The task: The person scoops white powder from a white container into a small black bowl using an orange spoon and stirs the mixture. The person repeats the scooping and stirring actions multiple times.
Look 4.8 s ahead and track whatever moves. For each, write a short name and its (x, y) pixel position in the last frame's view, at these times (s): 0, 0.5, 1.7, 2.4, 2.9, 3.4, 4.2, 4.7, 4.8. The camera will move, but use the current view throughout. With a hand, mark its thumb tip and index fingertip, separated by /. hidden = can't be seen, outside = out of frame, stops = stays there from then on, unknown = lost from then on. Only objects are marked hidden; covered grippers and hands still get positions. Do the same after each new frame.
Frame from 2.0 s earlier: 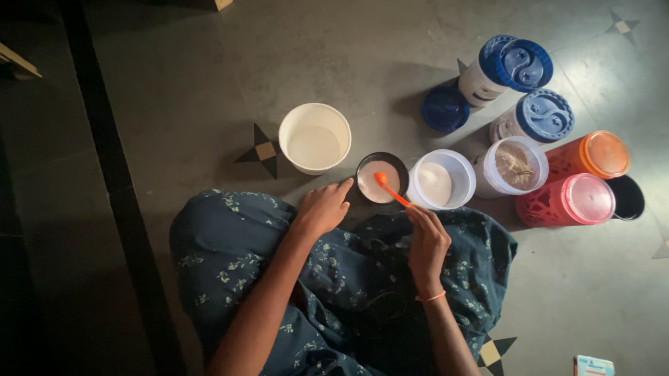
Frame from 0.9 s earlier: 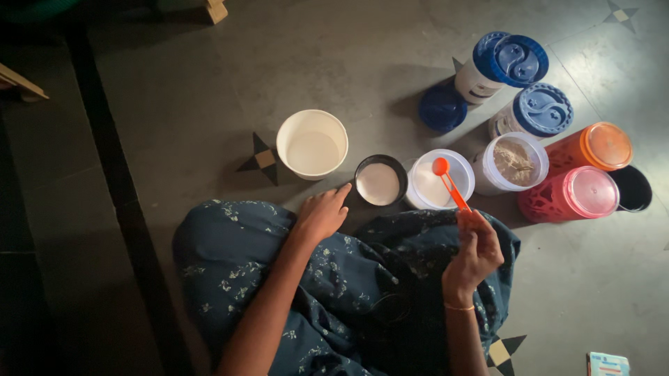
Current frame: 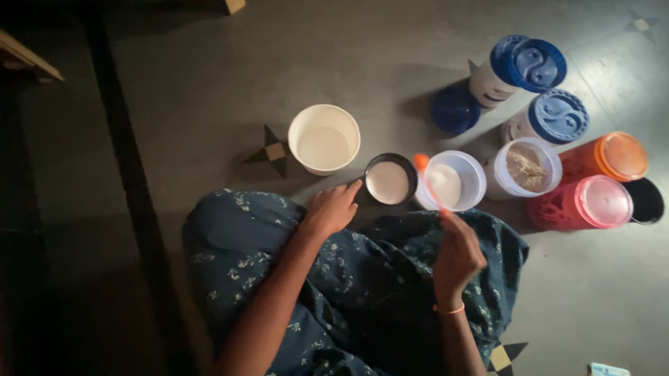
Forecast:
orange plastic measuring spoon: (431, 186) (387, 192) (451, 192) (435, 189) (395, 194) (406, 197) (464, 196) (463, 192) (429, 194)
right hand: (449, 225)/(448, 213) (412, 213)/(409, 203) (460, 226)/(462, 214) (455, 225)/(456, 214) (412, 217)/(410, 206) (434, 225)/(432, 215) (475, 230)/(479, 219) (476, 228)/(481, 221) (447, 227)/(447, 218)

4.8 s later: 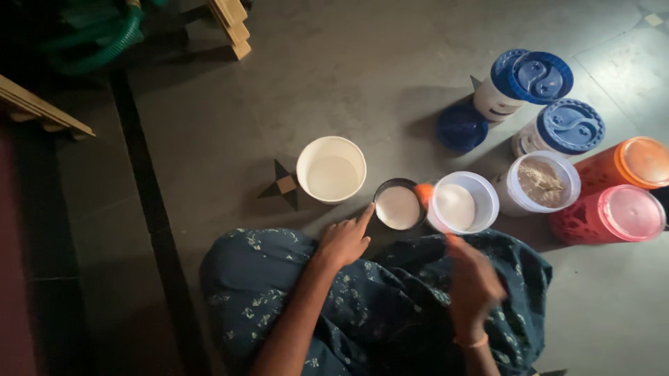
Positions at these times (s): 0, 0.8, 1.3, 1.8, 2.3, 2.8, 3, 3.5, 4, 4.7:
orange plastic measuring spoon: (438, 216) (414, 215) (474, 216) (465, 211) (419, 214) (408, 222) (410, 217) (405, 214) (411, 212) (468, 209)
left hand: (369, 240)/(369, 203) (369, 241)/(368, 202) (366, 242)/(366, 202) (367, 242)/(368, 202) (368, 242)/(367, 201) (369, 243)/(369, 203) (368, 243)/(368, 203) (368, 244)/(368, 203) (368, 243)/(368, 203) (381, 258)/(380, 222)
right hand: (460, 249)/(458, 239) (451, 242)/(448, 232) (495, 251)/(496, 238) (488, 249)/(488, 242) (435, 241)/(429, 228) (432, 223)/(427, 216) (433, 227)/(432, 221) (426, 236)/(422, 225) (440, 231)/(438, 221) (480, 241)/(478, 231)

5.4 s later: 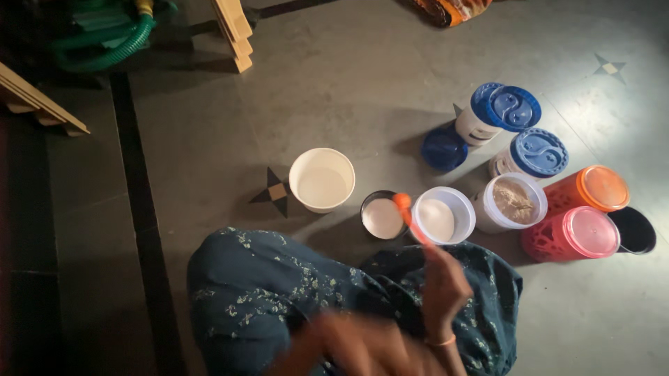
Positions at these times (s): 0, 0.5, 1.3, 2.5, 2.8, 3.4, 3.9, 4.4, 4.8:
orange plastic measuring spoon: (414, 222) (387, 229) (454, 229) (447, 228) (431, 220) (392, 229) (416, 225) (444, 226) (437, 220)
left hand: (370, 241)/(376, 220) (345, 216)/(345, 203) (343, 216)/(340, 203) stops
right hand: (432, 255)/(433, 248) (409, 252)/(406, 243) (467, 266)/(471, 254) (453, 261)/(452, 249) (440, 257)/(438, 248) (413, 252)/(409, 242) (444, 259)/(440, 248) (454, 265)/(452, 250) (446, 259)/(447, 252)

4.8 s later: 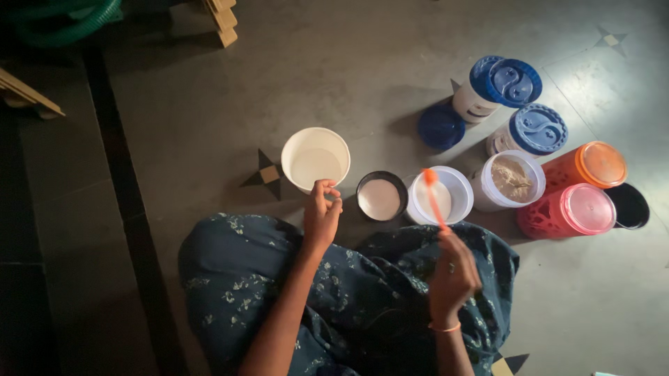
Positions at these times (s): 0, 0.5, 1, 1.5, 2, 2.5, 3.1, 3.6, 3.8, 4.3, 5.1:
orange plastic measuring spoon: (435, 201) (383, 214) (405, 207) (437, 208) (425, 203) (394, 209) (398, 209) (452, 205) (448, 206) (453, 204) (389, 213)
right hand: (445, 239)/(446, 232) (405, 237)/(400, 227) (434, 239)/(431, 228) (453, 241)/(450, 230) (439, 239)/(438, 233) (411, 235)/(408, 222) (428, 235)/(423, 224) (479, 240)/(478, 230) (464, 238)/(465, 226) (465, 240)/(463, 230) (413, 232)/(408, 224)

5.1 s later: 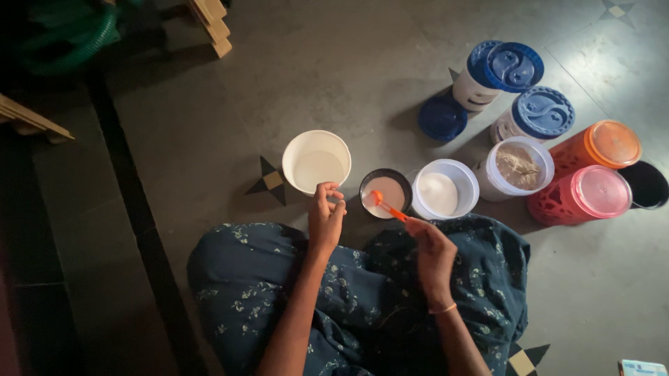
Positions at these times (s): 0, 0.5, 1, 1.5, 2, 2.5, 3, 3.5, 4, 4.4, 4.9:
orange plastic measuring spoon: (391, 209) (426, 202) (439, 200) (443, 196) (398, 208) (400, 206) (452, 197) (448, 196) (393, 199) (389, 207) (426, 196)
right hand: (417, 227)/(411, 219) (458, 236)/(455, 223) (456, 233)/(452, 221) (461, 237)/(458, 226) (415, 230)/(410, 218) (433, 232)/(427, 221) (474, 234)/(476, 222) (463, 235)/(460, 222) (410, 225)/(406, 213) (416, 228)/(412, 219) (454, 230)/(453, 221)

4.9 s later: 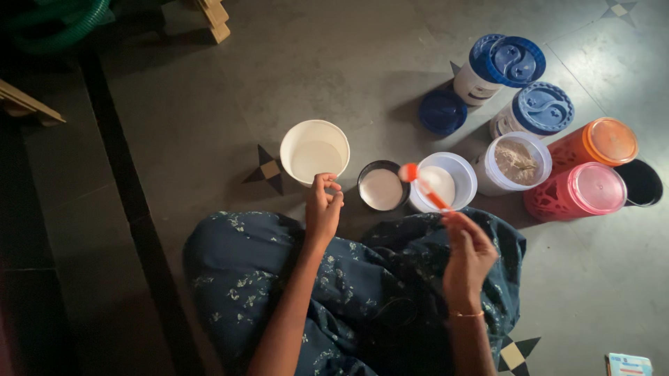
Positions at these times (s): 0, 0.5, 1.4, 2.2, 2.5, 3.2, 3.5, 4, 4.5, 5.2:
orange plastic measuring spoon: (428, 190) (445, 194) (384, 199) (458, 193) (448, 196) (392, 202) (395, 201) (441, 188) (453, 195) (391, 199)
right hand: (455, 225)/(454, 215) (457, 229)/(453, 217) (412, 218)/(408, 207) (478, 225)/(479, 213) (462, 227)/(456, 216) (413, 221)/(409, 212) (425, 223)/(420, 214) (471, 226)/(470, 215) (466, 226)/(462, 215) (410, 218)/(406, 208)

